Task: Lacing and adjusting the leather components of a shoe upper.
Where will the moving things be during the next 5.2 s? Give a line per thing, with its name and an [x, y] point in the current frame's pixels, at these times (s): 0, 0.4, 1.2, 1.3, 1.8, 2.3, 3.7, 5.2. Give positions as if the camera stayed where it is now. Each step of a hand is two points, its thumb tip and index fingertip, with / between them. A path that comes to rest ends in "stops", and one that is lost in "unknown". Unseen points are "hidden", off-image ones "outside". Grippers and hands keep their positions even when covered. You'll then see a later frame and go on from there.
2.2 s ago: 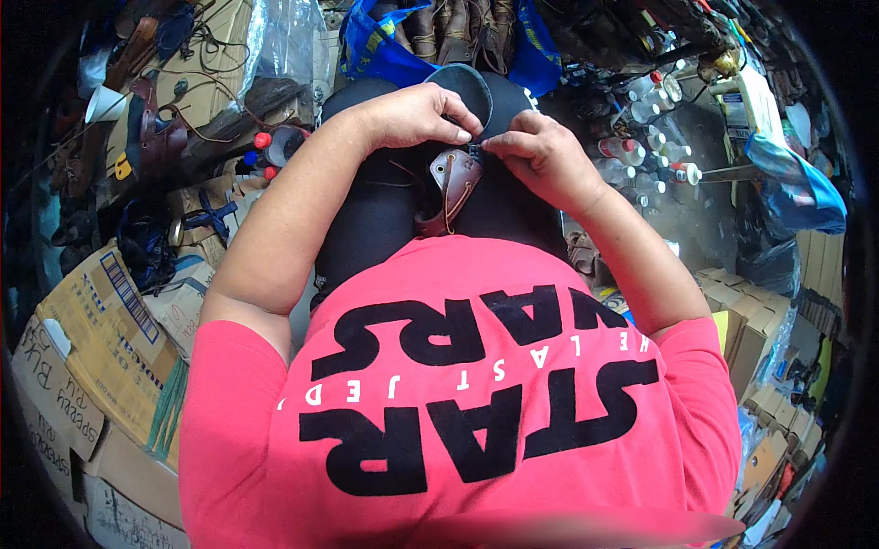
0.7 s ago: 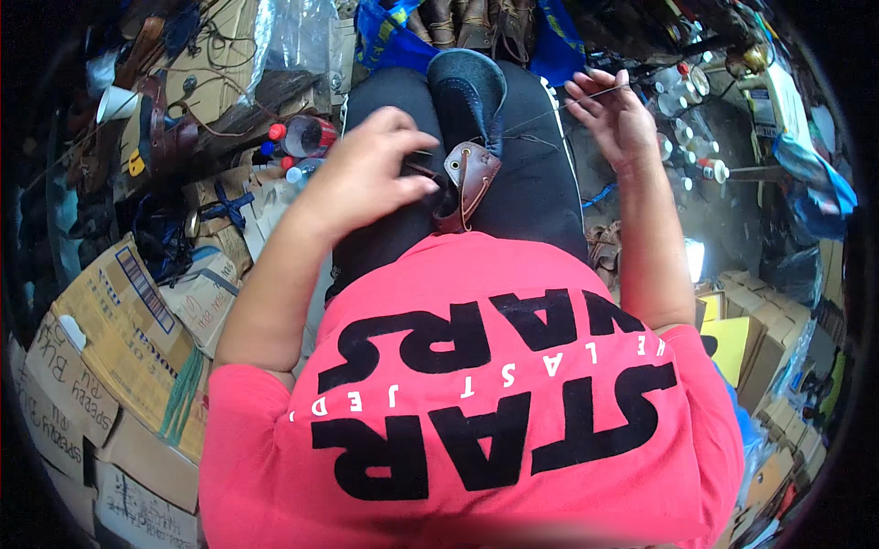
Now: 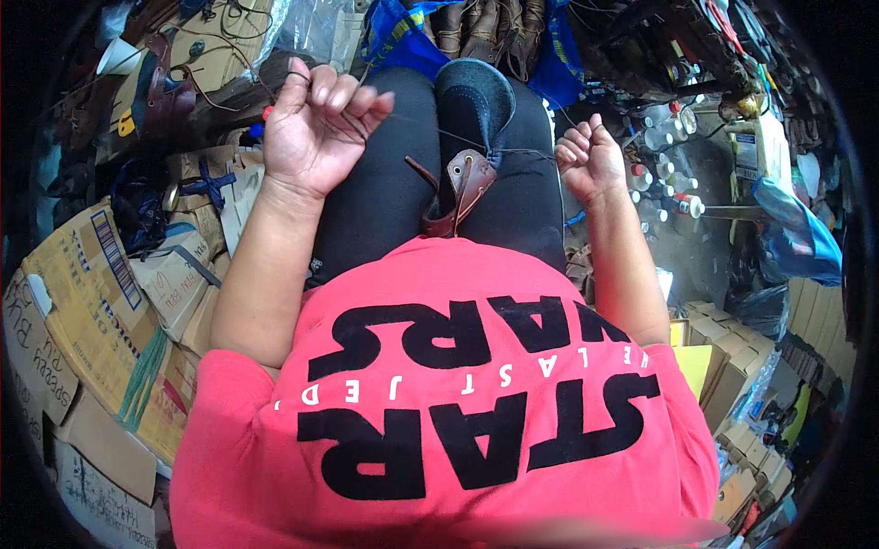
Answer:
brown leather shoe with dark sole: [468, 148] [468, 148] [497, 113] [492, 109] [485, 134] [492, 119] [483, 143] [480, 135]
dark stitching thread with needles: [492, 150] [491, 154] [515, 178] [515, 178] [515, 178] [515, 178] [515, 150] [499, 145]
left hand: [287, 63]/[313, 90] [270, 133]/[282, 128] [442, 141]/[467, 115] [438, 113]/[465, 101] [457, 195]/[457, 168] [495, 188]/[483, 174] [503, 126]/[516, 107] [407, 107]/[414, 83]
right hand: [598, 114]/[591, 138] [623, 158]/[615, 153] [522, 113]/[546, 120] [523, 123]/[545, 129] [504, 121]/[522, 114] [509, 127]/[531, 113] [547, 171]/[531, 150] [527, 155]/[520, 142]

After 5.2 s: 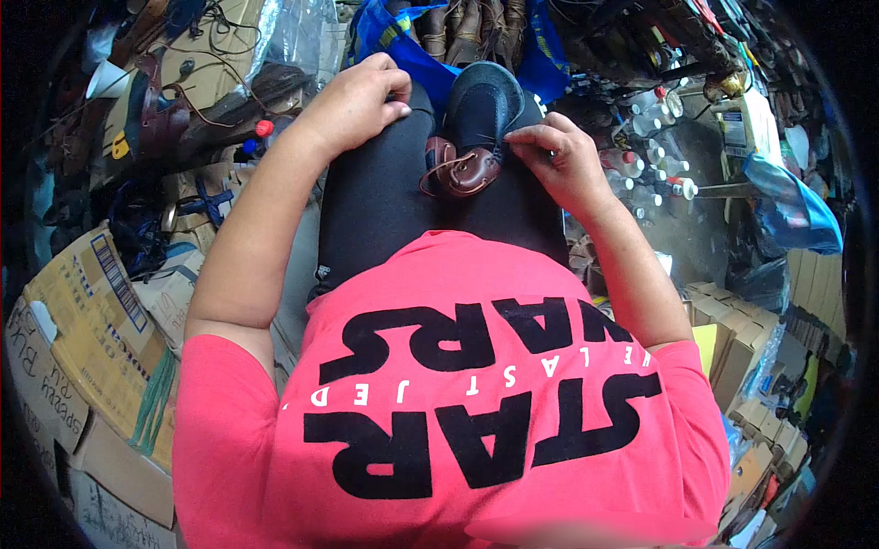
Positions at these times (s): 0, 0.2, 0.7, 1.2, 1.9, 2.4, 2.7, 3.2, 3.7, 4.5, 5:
dark stitching thread with needles: [494, 143] [442, 125] [441, 126] [485, 140] [494, 144] [501, 148] [500, 146] [500, 146] [528, 157] [535, 154] [498, 142]
left hand: [399, 113]/[404, 88] [355, 79]/[348, 75] outside [395, 132]/[418, 118] [451, 137]/[469, 131] [471, 134]/[479, 131] [461, 142]/[469, 126] [470, 138]/[467, 130] [470, 136]/[472, 130] [473, 139]/[472, 132] [415, 131]/[418, 127]
right hand: [520, 151]/[512, 138] [523, 154]/[511, 145] [525, 156]/[509, 145] [519, 169]/[502, 146] [534, 148]/[509, 138] [528, 151]/[504, 139] [519, 152]/[509, 135] [505, 143]/[514, 138] [551, 166]/[557, 163] [555, 117]/[562, 111] [541, 146]/[536, 141]

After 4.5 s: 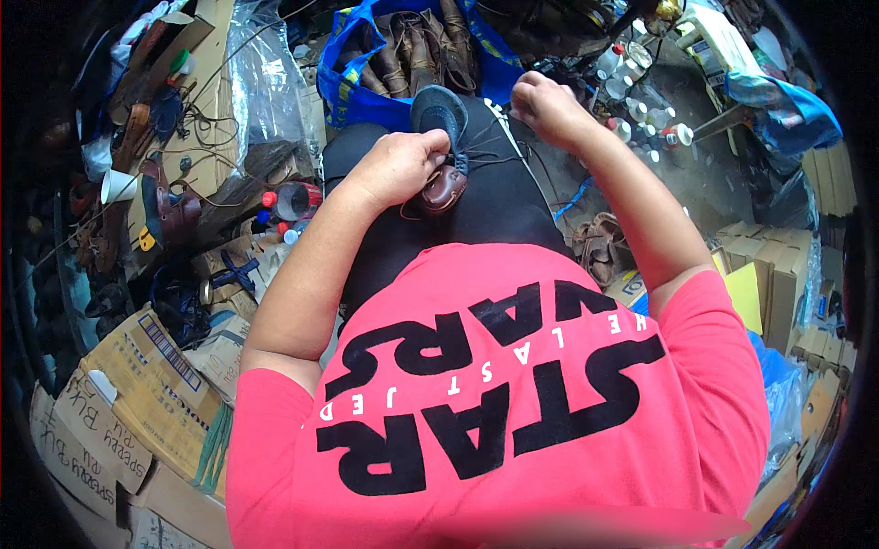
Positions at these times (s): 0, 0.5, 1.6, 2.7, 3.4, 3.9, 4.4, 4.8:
dark stitching thread with needles: [492, 154] [456, 153] [468, 145] [471, 147] [469, 156] [464, 158] [455, 156] [463, 159]
left hand: [442, 158]/[440, 152] [389, 168]/[391, 164] unknown
right hand: [512, 111]/[518, 103] [507, 143]/[500, 140] [703, 180]/[702, 161] [492, 135]/[484, 128] [479, 157]/[472, 149] [485, 167]/[472, 159] [482, 155]/[469, 155] [487, 165]/[492, 150]

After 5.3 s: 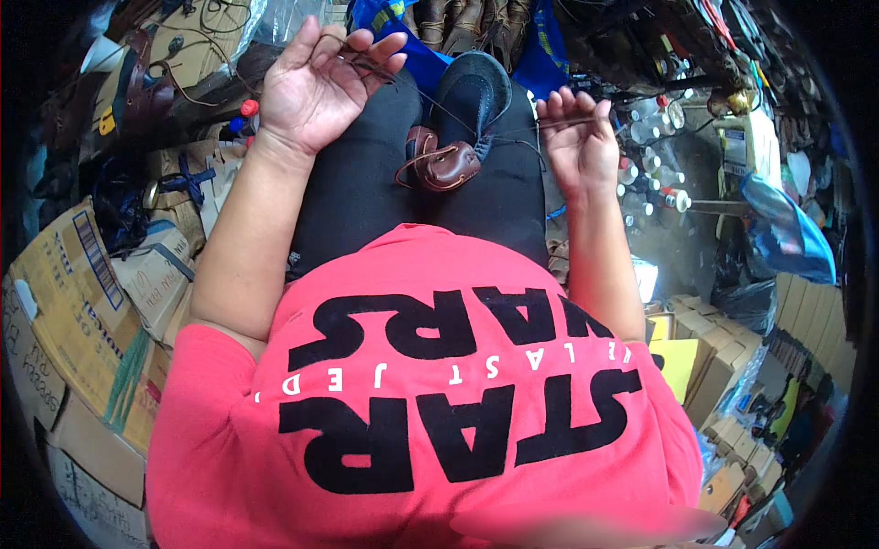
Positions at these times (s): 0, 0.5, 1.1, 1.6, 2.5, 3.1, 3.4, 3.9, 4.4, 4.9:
dark stitching thread with needles: [486, 136] [486, 141] [498, 149] [499, 142] [504, 151] [472, 129] [479, 130] [480, 133] [489, 140] [483, 132]
left hand: [314, 12]/[310, 62] [287, 35]/[300, 56] [499, 118]/[499, 75] [486, 105]/[492, 87] [473, 127]/[503, 112] [416, 132]/[440, 121] [431, 130]/[447, 119] [428, 127]/[451, 120] [449, 122]/[464, 118] [455, 133]/[460, 116]
right hand: [610, 104]/[584, 101] [600, 179]/[593, 176] [504, 165]/[523, 164] [528, 158]/[516, 142] [526, 145]/[510, 133] [503, 161]/[492, 138] [510, 152]/[495, 136] [517, 141]/[497, 131] [511, 141]/[493, 128] [496, 139]/[494, 128]

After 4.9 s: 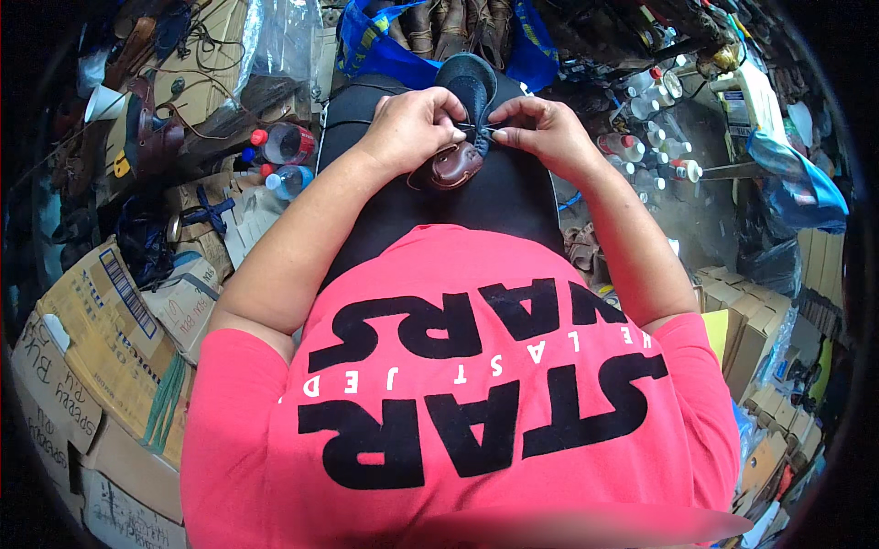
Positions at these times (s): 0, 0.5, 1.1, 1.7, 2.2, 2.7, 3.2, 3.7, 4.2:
dark stitching thread with needles: [482, 130] [486, 130] [500, 136] [502, 138] [502, 134] [484, 127] [475, 128] [484, 129] [474, 125]
left hand: [455, 135]/[457, 118] [444, 130]/[439, 124] [455, 129]/[456, 122] [454, 130]/[455, 123] [455, 131]/[456, 123] [324, 123]/[326, 119] [346, 154]/[342, 143] [234, 115]/[239, 76] [272, 124]/[271, 134]
right hand: [495, 135]/[491, 125] [508, 132]/[519, 125] [530, 147]/[529, 133] [542, 157]/[546, 152] [540, 101]/[543, 93] [576, 126]/[576, 125] [537, 148]/[532, 134] [642, 167]/[647, 145] [574, 140]/[581, 135]

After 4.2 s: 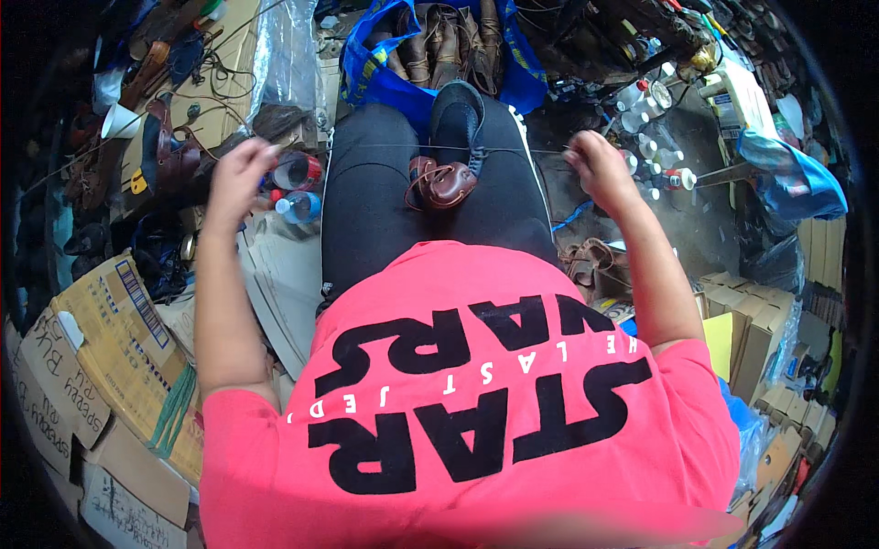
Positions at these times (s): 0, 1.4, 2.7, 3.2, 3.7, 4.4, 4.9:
dark stitching thread with needles: [468, 148] [474, 152] [481, 149] [471, 150] [497, 163] [497, 163] [489, 164]
left hand: [283, 150]/[281, 160] [462, 158]/[479, 145] [351, 117]/[345, 143] [324, 92]/[327, 122] [461, 208]/[451, 167] [473, 207]/[452, 191] [491, 144]/[487, 112]
right hand: [564, 157]/[570, 151] [498, 167]/[488, 158] [554, 116]/[551, 124] [586, 130]/[578, 157] [488, 128]/[485, 97] [494, 132]/[505, 120] [491, 175]/[509, 172]

